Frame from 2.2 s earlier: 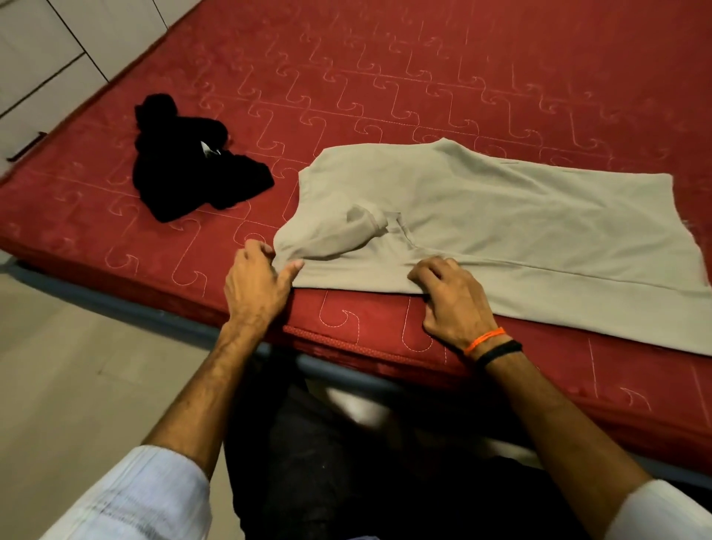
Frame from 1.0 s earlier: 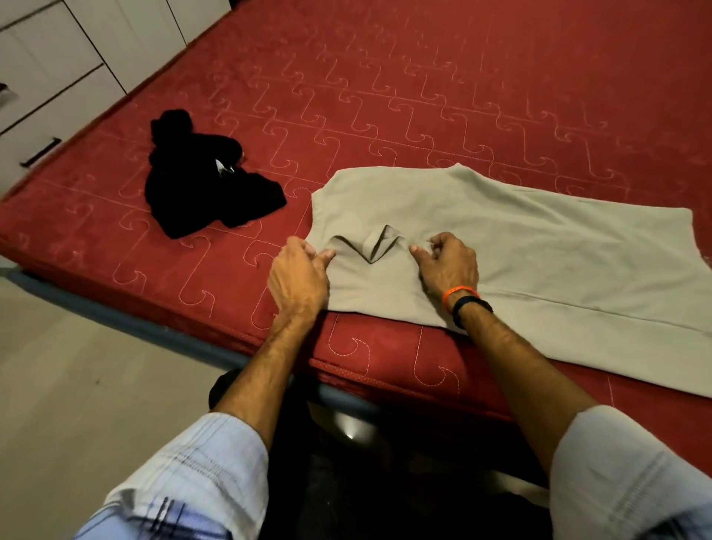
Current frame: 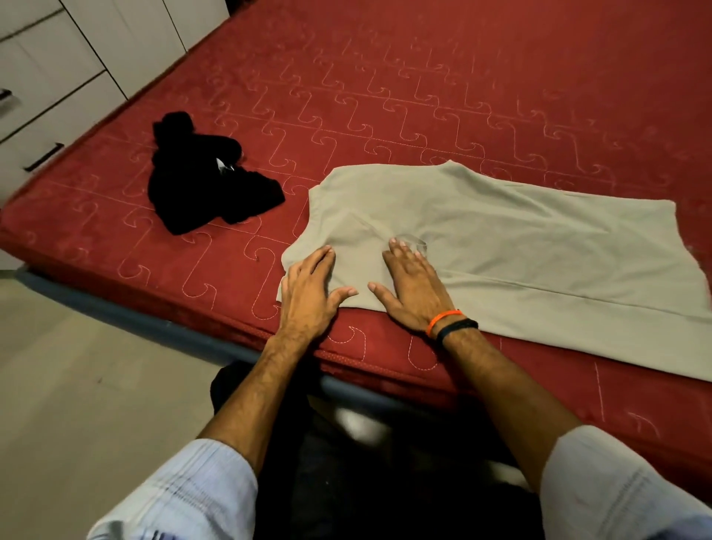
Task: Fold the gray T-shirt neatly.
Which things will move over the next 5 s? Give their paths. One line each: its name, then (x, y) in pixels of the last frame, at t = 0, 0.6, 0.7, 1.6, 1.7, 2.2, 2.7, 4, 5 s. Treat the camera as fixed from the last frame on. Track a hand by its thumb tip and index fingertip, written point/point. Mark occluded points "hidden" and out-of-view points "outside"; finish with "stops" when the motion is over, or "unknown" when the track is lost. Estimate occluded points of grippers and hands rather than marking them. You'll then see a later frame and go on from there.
gray T-shirt: (489, 254) (506, 255) (506, 255) (494, 266) (488, 263) (497, 264) (492, 260) (500, 264) (489, 279)
left hand: (357, 287)/(330, 249) (418, 278)/(402, 244) (440, 274)/(424, 242) (524, 192)/(515, 182) (525, 187)/(514, 181) (535, 201)/(524, 195) (532, 215)/(524, 179) (525, 187)/(520, 181) (510, 261)/(528, 247)
right hand: (372, 281)/(387, 247) (476, 281)/(487, 255) (502, 282)/(513, 256) (611, 200)/(614, 193) (608, 202)/(613, 198) (579, 202)/(580, 200) (582, 208)/(603, 186) (659, 203)/(649, 191) (696, 291)/(679, 280)

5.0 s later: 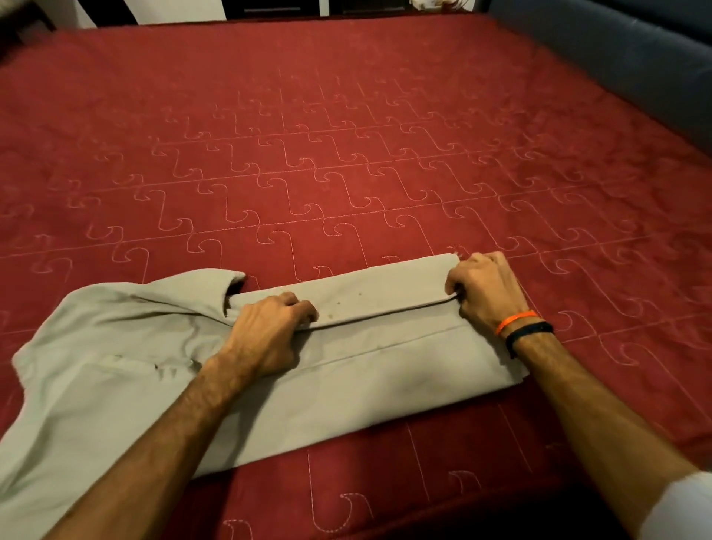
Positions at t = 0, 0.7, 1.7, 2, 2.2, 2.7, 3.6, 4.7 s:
gray T-shirt: (278, 379) (247, 368) (261, 369) (247, 373) (230, 382) (220, 370) (240, 384) (254, 408)
left hand: (301, 341)/(317, 315) (347, 313)/(330, 278) (117, 306)/(111, 278) (82, 317)/(93, 304) (56, 332)/(63, 324) (50, 340)/(27, 318) (89, 355)/(34, 336) (43, 463)/(27, 418)
right hand: (470, 298)/(454, 293) (396, 288)/(426, 253) (194, 284)/(237, 273) (184, 303)/(204, 291) (178, 373)/(163, 354) (114, 386)/(105, 369) (128, 439)/(132, 378) (202, 407)/(188, 412)

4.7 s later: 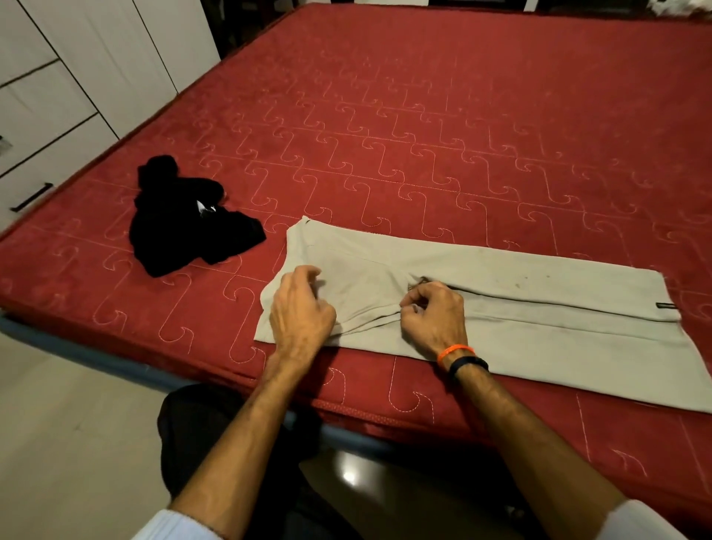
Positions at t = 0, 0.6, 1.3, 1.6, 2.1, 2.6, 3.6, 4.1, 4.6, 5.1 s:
gray T-shirt: (478, 317) (471, 313) (482, 308) (482, 308) (482, 308) (495, 303) (409, 299) (393, 297) (395, 300) (401, 302)
left hand: (315, 298)/(312, 267) (355, 313)/(321, 260) (419, 306)/(373, 275) (533, 325)/(501, 283) (638, 336)/(595, 286) (634, 335)/(588, 291) (444, 289)/(454, 257) (473, 292)/(457, 265) (444, 265)/(423, 237) (438, 296)/(420, 263)
right hand: (412, 308)/(403, 307) (372, 294)/(389, 260) (441, 298)/(448, 275) (557, 317)/(566, 300) (660, 318)/(694, 326) (655, 293)/(659, 310) (508, 275)/(509, 268) (474, 296)/(482, 277) (484, 275)/(509, 254) (498, 301)/(526, 282)

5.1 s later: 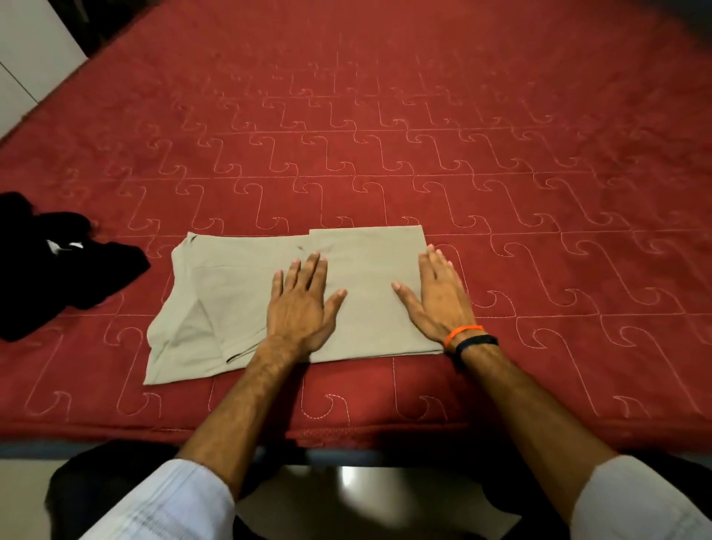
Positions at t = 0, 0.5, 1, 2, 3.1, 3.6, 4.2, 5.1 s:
gray T-shirt: (306, 303) (301, 300) (243, 298) (225, 300) (228, 299) (220, 302) (213, 302) (244, 277)
left hand: (339, 289)/(320, 258) (366, 274)/(357, 258) (309, 235)/(317, 249) (203, 280)/(192, 255) (195, 309)/(177, 287) (180, 334)/(150, 352) (143, 305)/(158, 322) (171, 292)/(159, 277)
right hand: (399, 281)/(425, 255) (405, 280)/(418, 288) (307, 273)/(299, 259) (221, 305)/(250, 263) (227, 336)/(248, 285) (192, 370)/(205, 328) (190, 335)/(175, 304) (262, 238)/(263, 233)

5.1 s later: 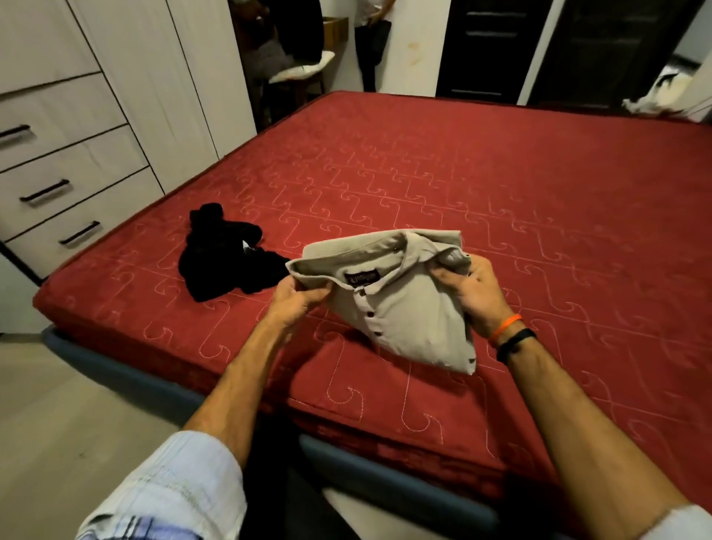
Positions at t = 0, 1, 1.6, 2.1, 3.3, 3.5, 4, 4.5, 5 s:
gray T-shirt: (395, 295) (418, 352) (420, 350) (420, 351) (421, 350) (420, 349) (420, 348) (433, 341) (422, 305)
left hand: (330, 294)/(327, 281) (374, 327)/(356, 332) (361, 292)/(356, 304) (357, 288)/(352, 291) (389, 341)/(370, 346) (382, 332)/(374, 335) (379, 339)/(379, 324) (391, 331)/(394, 316) (383, 297)/(383, 284)
right hand: (424, 269)/(425, 266) (462, 341)/(498, 339) (378, 360)/(382, 337) (381, 363)/(380, 341) (456, 337)/(469, 350) (455, 335)/(461, 340) (463, 340)/(466, 330) (476, 333)/(479, 324) (460, 294)/(463, 286)

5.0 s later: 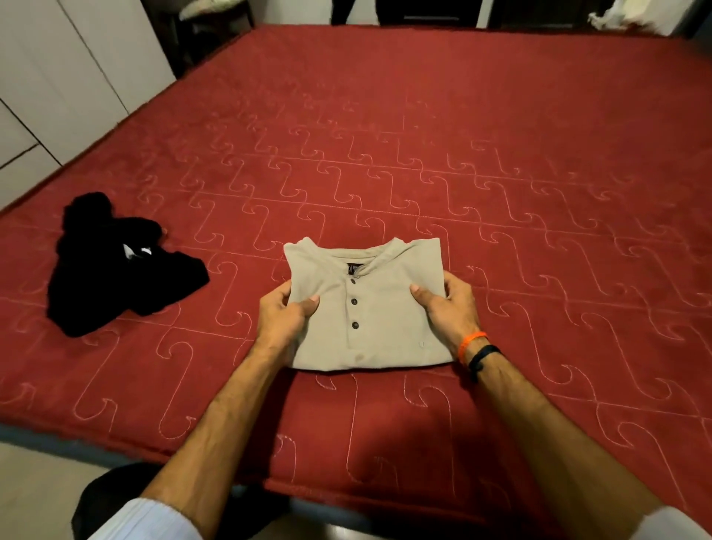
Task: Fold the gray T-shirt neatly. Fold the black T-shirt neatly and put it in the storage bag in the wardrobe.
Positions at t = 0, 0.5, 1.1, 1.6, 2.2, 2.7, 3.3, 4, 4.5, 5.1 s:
gray T-shirt: (367, 305) (277, 203) (265, 199) stops
black T-shirt: (115, 269) (115, 269) (115, 269) (115, 269) (128, 261) (345, 327) (472, 349) (439, 335) (424, 321) (415, 330)
left hand: (317, 301)/(316, 284) (236, 205)/(231, 192) (229, 217)/(219, 211) (154, 248)/(150, 234) (125, 274)/(128, 277) (358, 274)/(351, 282) (483, 253)/(483, 212) (422, 283)/(440, 270) (364, 254)/(383, 227) (409, 260)/(412, 256)
right hand: (413, 286)/(415, 277) (303, 181)/(307, 178) (311, 188)/(319, 176) (224, 232)/(223, 221) (149, 305)/(147, 258) (360, 337)/(369, 285) (504, 287)/(514, 260) (571, 264)/(543, 242) (635, 270)/(619, 250) (496, 333)/(486, 297)

